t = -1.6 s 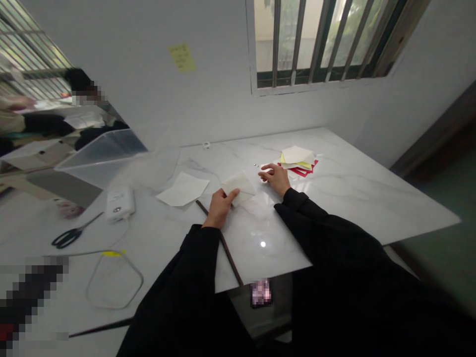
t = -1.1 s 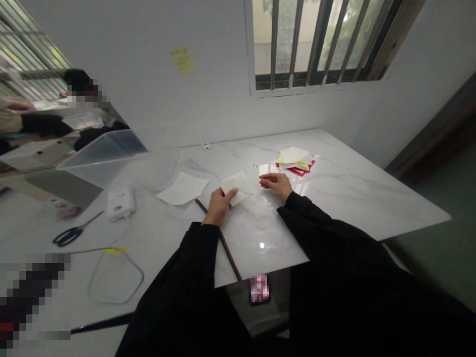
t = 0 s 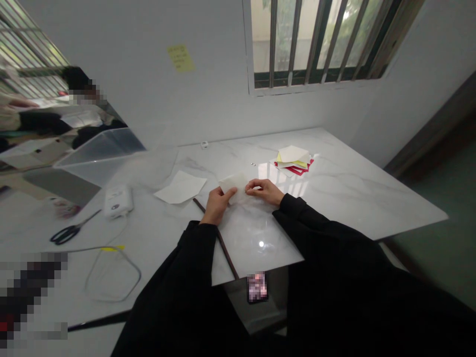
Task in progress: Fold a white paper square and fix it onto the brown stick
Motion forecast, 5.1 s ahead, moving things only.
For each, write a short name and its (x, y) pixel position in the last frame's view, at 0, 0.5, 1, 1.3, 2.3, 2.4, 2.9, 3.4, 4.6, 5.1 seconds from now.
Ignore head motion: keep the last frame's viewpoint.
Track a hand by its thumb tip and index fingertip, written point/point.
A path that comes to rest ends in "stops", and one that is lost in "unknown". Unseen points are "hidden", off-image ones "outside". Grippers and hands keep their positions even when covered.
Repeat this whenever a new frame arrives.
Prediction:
white paper square: (234, 187) (236, 188) (239, 190) (240, 192) (242, 188) (243, 188) (243, 189) (246, 188) (249, 188) (250, 187)
brown stick: (219, 236) (219, 236) (219, 236) (219, 236) (219, 236) (219, 236) (219, 236) (219, 236) (215, 218) (218, 215)
right hand: (246, 193)/(246, 192) (244, 193)/(244, 193) (243, 193)/(243, 191) (243, 194)/(243, 192) (243, 190)/(244, 171) (243, 190)/(248, 166) (243, 191)/(247, 173) (245, 190)/(243, 185) (250, 190)/(249, 188) (252, 186)/(253, 186)

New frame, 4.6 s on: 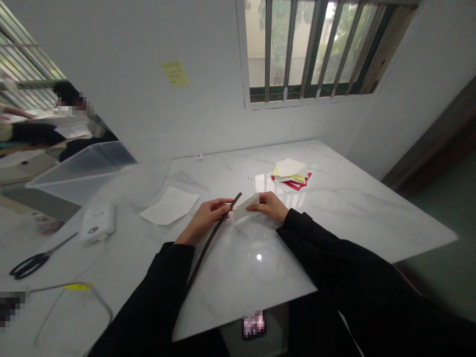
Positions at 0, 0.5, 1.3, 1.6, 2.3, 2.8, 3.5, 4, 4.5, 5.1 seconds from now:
white paper square: (245, 206) (247, 207) (249, 205) (249, 203) (254, 198) (241, 188) stops
left hand: (232, 205)/(235, 201) (236, 215)/(241, 208) (236, 217)/(241, 210) (237, 217)/(238, 213) (238, 219)/(243, 213) (231, 212)/(231, 205) stops
right hand: (246, 210)/(246, 206) (249, 206)/(249, 205) (250, 204)/(250, 201) (250, 205)/(249, 198) (256, 199)/(255, 182) (264, 196)/(264, 181) (262, 204)/(255, 200) (263, 204)/(255, 195) (257, 210)/(253, 211) (257, 191)/(261, 211)

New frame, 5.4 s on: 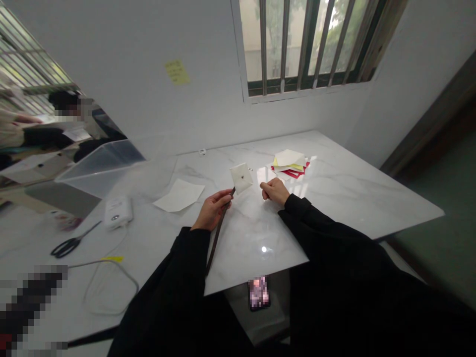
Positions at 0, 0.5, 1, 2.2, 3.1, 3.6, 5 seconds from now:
right hand: (262, 186)/(264, 198) (261, 182)/(264, 196) (260, 182)/(264, 196) (262, 179)/(265, 172) (264, 185)/(262, 176) (259, 191)/(255, 196) (264, 185)/(266, 175)

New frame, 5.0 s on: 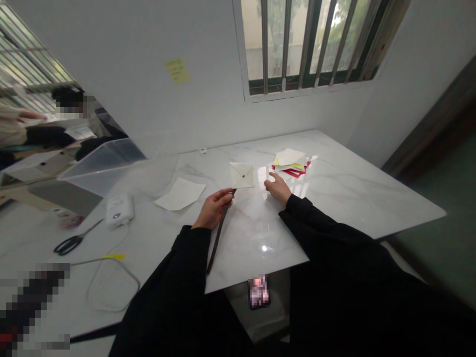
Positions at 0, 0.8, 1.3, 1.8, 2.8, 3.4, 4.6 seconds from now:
white paper square: (242, 176) (243, 177) (244, 178) (243, 175) (212, 176) (214, 184) (224, 189)
brown stick: (219, 228) (219, 228) (220, 227) (219, 227) (240, 223) (242, 234) (232, 249)
small metal thumbtack: (243, 177) (244, 176) (245, 179) (244, 176) (212, 177) (216, 184) (226, 190)
left hand: (234, 196)/(233, 192) (234, 196)/(234, 191) (235, 197)/(234, 192) (235, 196)/(234, 191) (213, 188)/(213, 186) (214, 186)/(213, 180) (225, 189)/(226, 182)
right hand: (265, 184)/(267, 174) (257, 207)/(253, 211) (263, 188)/(263, 174) (266, 191)/(264, 196) (224, 210)/(227, 221) (227, 225)/(231, 235) (233, 194)/(234, 196)

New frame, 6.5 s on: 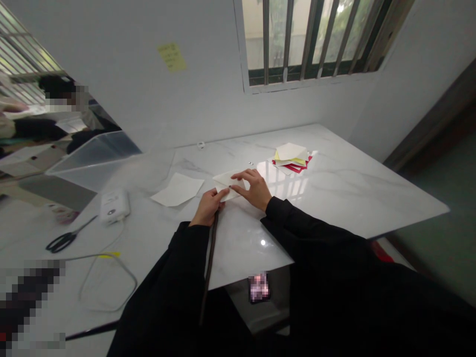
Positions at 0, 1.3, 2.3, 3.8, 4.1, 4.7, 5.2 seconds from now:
right hand: (233, 185)/(233, 179) (233, 190)/(233, 189) (234, 191)/(233, 191) (234, 193)/(232, 193) (234, 194)/(232, 193) (235, 195)/(235, 195) (245, 179)/(245, 179)

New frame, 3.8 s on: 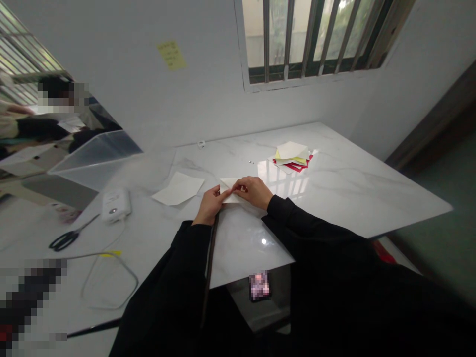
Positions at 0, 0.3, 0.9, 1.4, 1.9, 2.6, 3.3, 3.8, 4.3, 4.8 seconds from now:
white paper square: (233, 190) (233, 191) (235, 191) (232, 186) (223, 183) (222, 182) (225, 183) (227, 184) (232, 179) (232, 179)
brown stick: (210, 256) (210, 257) (210, 258) (215, 253) stops
small metal thumbtack: hidden hidden hidden (247, 177) (250, 187) (250, 191) (248, 175) hidden hidden hidden
left hand: (237, 191)/(233, 188) (236, 191)/(232, 187) (238, 193)/(233, 188) (228, 185)/(226, 189) (220, 181)/(216, 187) (219, 180)/(216, 187) (221, 181)/(219, 188) (222, 181)/(220, 188) (233, 185)/(227, 187) (224, 181)/(224, 187)
right hand: (234, 192)/(233, 192) (235, 193)/(232, 192) (235, 194)/(236, 194) (245, 178)/(245, 178) (252, 185)/(251, 186) (252, 191)/(250, 191) (249, 175)/(249, 177) (247, 173)/(246, 173) (238, 181)/(247, 186) (235, 188)/(241, 168)

